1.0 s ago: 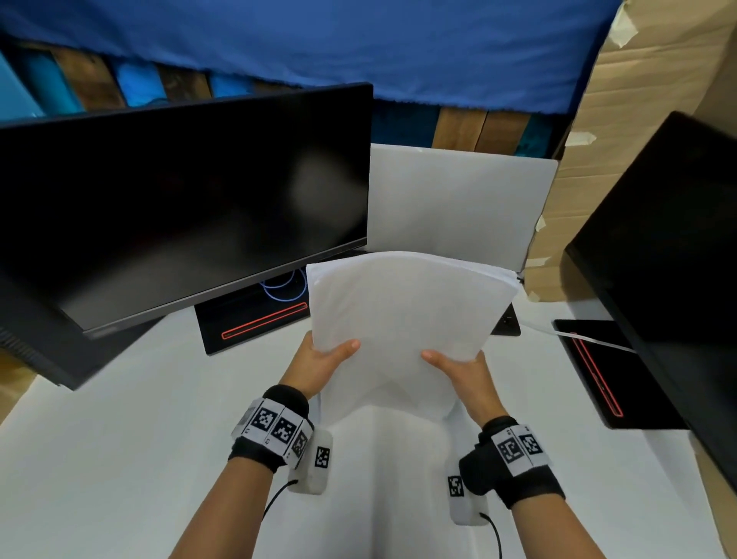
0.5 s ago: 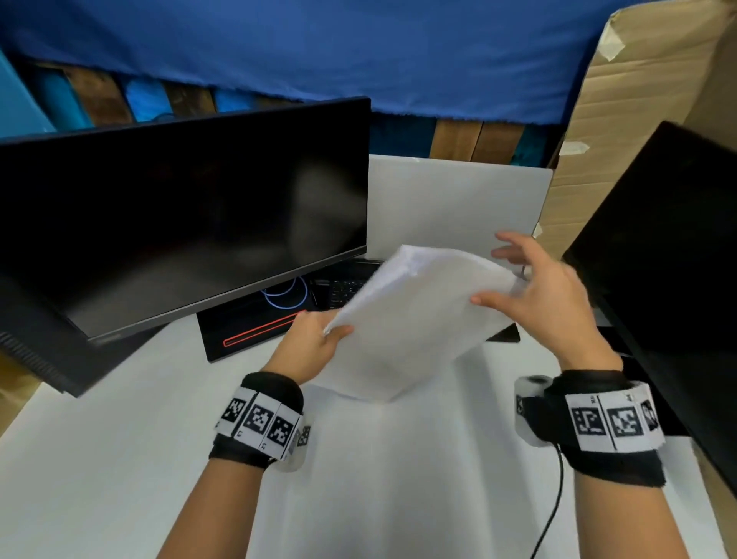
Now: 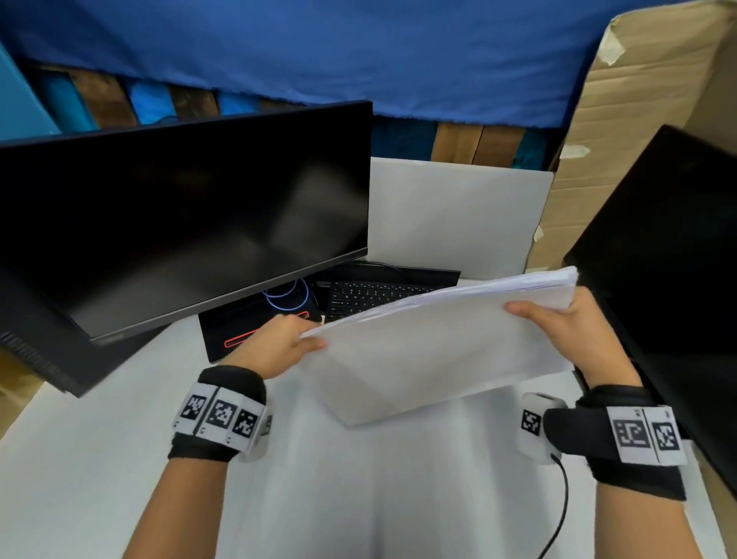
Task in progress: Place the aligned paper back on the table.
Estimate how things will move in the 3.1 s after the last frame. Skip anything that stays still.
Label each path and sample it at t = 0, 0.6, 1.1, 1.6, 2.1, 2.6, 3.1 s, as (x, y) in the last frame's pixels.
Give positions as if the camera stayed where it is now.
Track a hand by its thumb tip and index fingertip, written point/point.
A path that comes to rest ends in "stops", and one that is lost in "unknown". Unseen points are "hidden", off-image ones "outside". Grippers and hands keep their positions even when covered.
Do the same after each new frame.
stack of white paper: (435, 346) (408, 310) (396, 349) (392, 313) (399, 316) (412, 324) (480, 406)
left hand: (331, 339)/(336, 346) (329, 315)/(336, 305) (331, 349)/(331, 337) (354, 302)/(320, 212) (354, 290)/(349, 294) (365, 335)/(367, 328) (435, 395)/(431, 383)
right hand: (502, 303)/(506, 296) (476, 326)/(487, 312) (457, 365)/(469, 355) (449, 304)/(462, 321) (466, 293)/(474, 288) (450, 327)/(463, 319) (512, 416)/(521, 409)

